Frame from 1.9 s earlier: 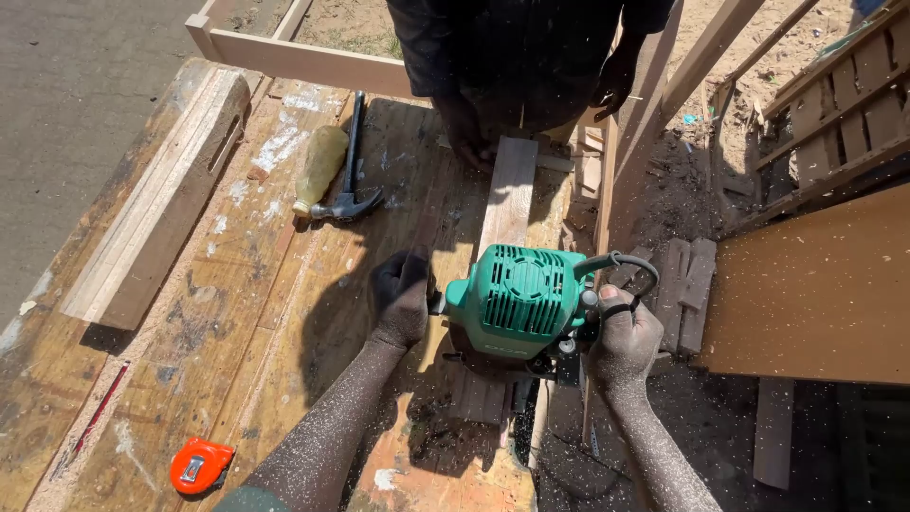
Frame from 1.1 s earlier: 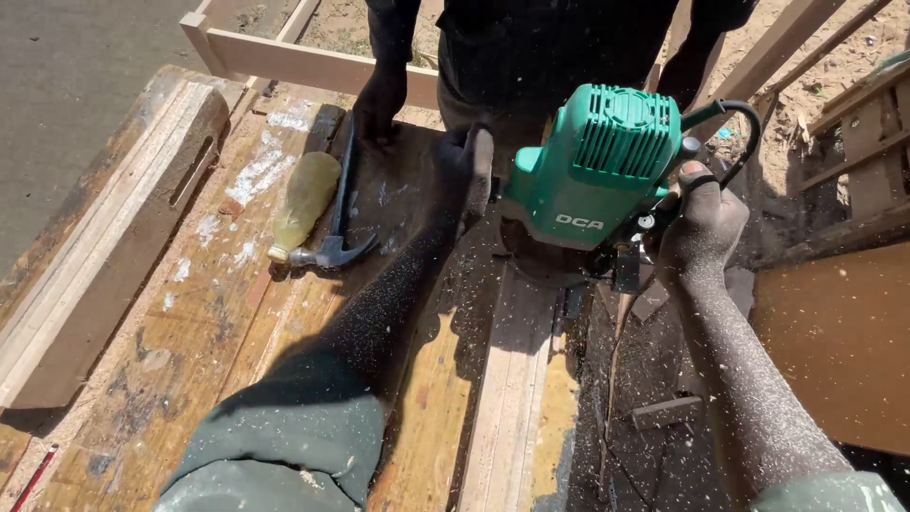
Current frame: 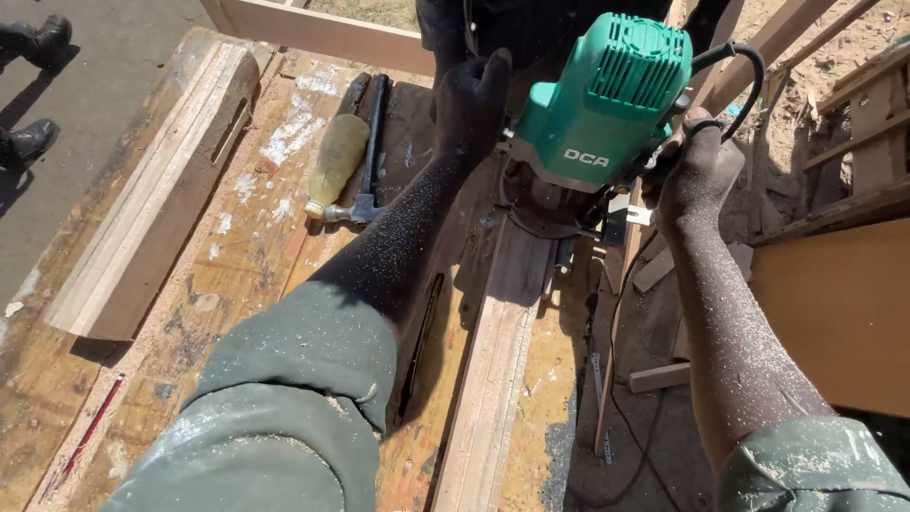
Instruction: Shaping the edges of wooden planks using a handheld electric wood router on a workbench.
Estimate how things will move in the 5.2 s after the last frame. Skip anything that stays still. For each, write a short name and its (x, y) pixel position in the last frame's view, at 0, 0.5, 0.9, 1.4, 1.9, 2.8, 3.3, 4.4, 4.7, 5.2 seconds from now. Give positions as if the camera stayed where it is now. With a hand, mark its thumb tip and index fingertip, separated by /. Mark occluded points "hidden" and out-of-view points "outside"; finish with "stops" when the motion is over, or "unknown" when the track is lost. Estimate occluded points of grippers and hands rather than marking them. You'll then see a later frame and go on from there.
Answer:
green electric wood router: (600, 121) (544, 393) outside outside (520, 394) (574, 130) (527, 451) outside outside outside
left hand: (501, 53)/(488, 100) (414, 303)/(423, 343) outside outside (400, 310)/(391, 354) (478, 61)/(476, 116) (412, 329)/(404, 378) outside outside outside
right hand: (696, 114)/(677, 152) (669, 388)/(645, 412) outside outside (633, 383)/(614, 418) (661, 128)/(641, 164) (645, 470)/(634, 509) outside outside outside

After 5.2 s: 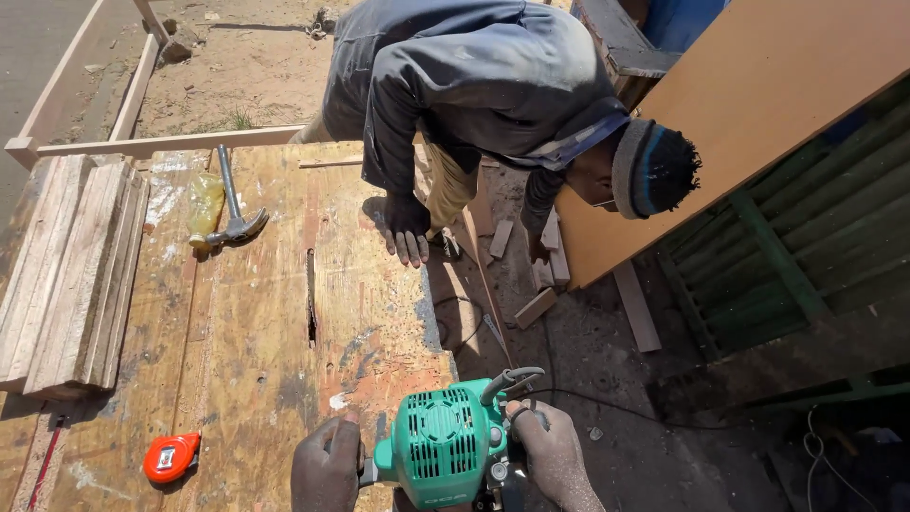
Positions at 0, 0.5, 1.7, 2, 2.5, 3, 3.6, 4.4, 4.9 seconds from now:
green electric wood router: (441, 447) (446, 442) (454, 426) (452, 424) (451, 431) (434, 410) (383, 317) (372, 302) (380, 306)
left hand: (353, 409)/(359, 456) (357, 404)/(356, 449) (357, 403)/(345, 445) (353, 401)/(349, 440) (353, 402)/(343, 444) (320, 372)/(317, 419) (282, 294)/(294, 333) (280, 277)/(294, 318) (291, 277)/(305, 314)
right hand: (512, 402)/(532, 435) (515, 396)/(533, 431) (516, 394)/(520, 405) (513, 388)/(516, 403) (516, 393)/(516, 417) (509, 367)/(492, 386) (437, 284)/(441, 308) (429, 270)/(438, 300) (432, 273)/(436, 293)

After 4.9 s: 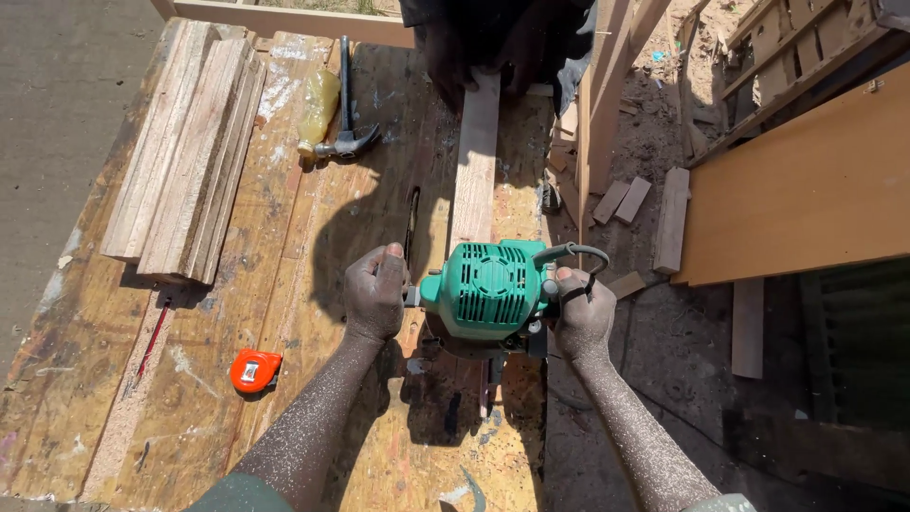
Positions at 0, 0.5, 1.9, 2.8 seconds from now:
green electric wood router: (483, 296) (482, 310) (504, 57) (513, 15)
left hand: (392, 240)/(399, 285) (388, 248)/(398, 294) (422, 13)/(426, 51) outside
right hand: (555, 270)/(550, 293) (557, 281)/(554, 307) (570, 33)/(568, 53) outside/(556, 8)

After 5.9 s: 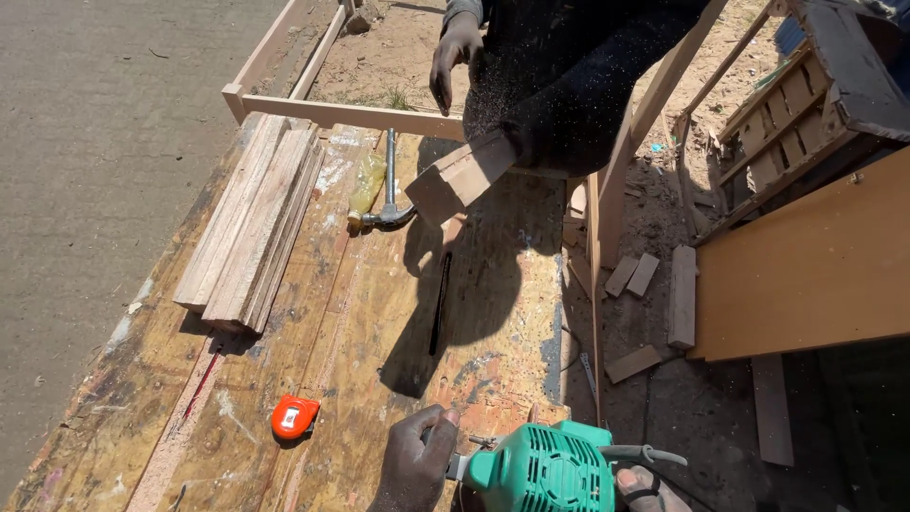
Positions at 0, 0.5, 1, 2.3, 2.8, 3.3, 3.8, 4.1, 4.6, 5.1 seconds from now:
green electric wood router: (547, 472) (549, 469) (498, 400) (476, 352) (480, 340) (489, 301) (507, 219) (519, 153) (541, 107) (523, 136)
left hand: (455, 409)/(435, 449) (453, 395)/(438, 437) (408, 335)/(403, 372) (395, 292)/(400, 336) (405, 280)/(411, 319) (415, 248)/(422, 284) (445, 169)/(446, 204) (460, 122)/(456, 150) (479, 107)/(447, 92) (465, 99)/(461, 127)

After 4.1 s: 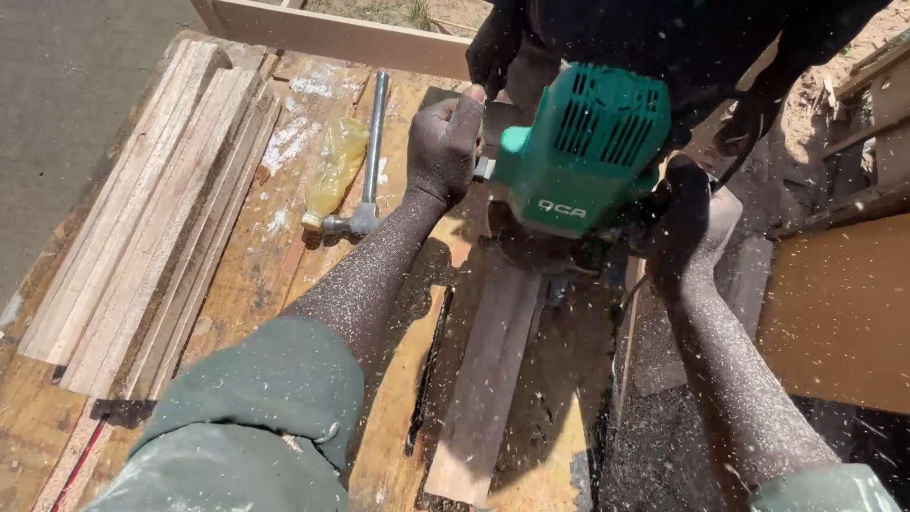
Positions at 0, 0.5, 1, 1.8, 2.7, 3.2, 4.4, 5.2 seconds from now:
green electric wood router: (583, 159) (621, 50) (595, 128) outside (575, 124) (580, 53) outside outside
left hand: (475, 89)/(465, 142) (518, 40)/(471, 9) (488, 43)/(478, 97) outside (464, 56)/(453, 112) outside/(482, 22) outside outside
right hand: (673, 157)/(685, 206) (721, 48)/(690, 76) (708, 135)/(681, 169) outside (667, 124)/(653, 167) (681, 51)/(661, 78) outside outside

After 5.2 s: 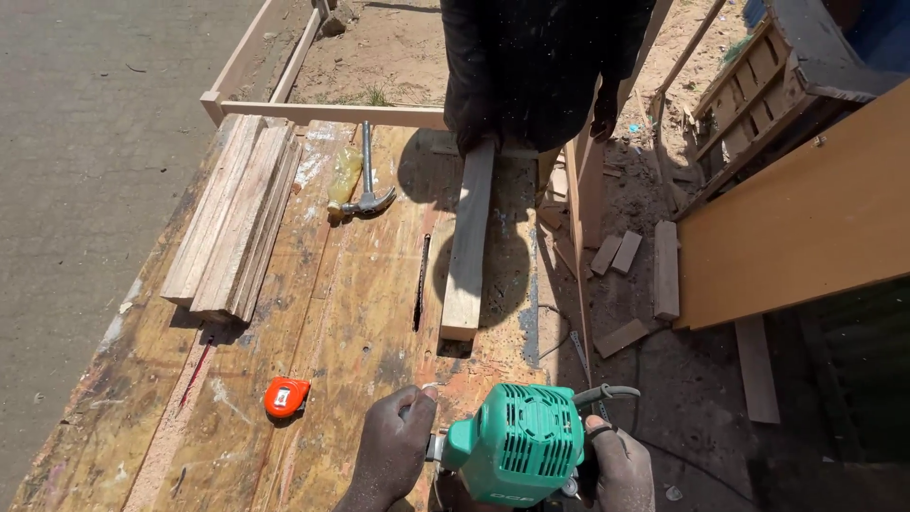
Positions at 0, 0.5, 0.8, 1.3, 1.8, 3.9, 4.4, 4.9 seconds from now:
green electric wood router: (519, 447) (537, 446) (541, 446) (523, 443) (539, 450) hidden hidden (527, 397)
thick square wooden beam: (469, 239) (467, 236) (466, 235) (477, 229) (444, 248) (483, 221) (473, 222) (461, 223)
left hand: (432, 386)/(411, 425) (441, 319)/(438, 332) (435, 326)/(423, 326) (485, 299)/(452, 288) (408, 284)/(438, 290) (527, 309)/(478, 288) (489, 297)/(473, 294) (406, 351)/(440, 389)
right hand: (592, 415)/(598, 461) (601, 431)/(591, 450) (603, 429)/(589, 441) (599, 416)/(611, 460) (608, 423)/(611, 463) unknown

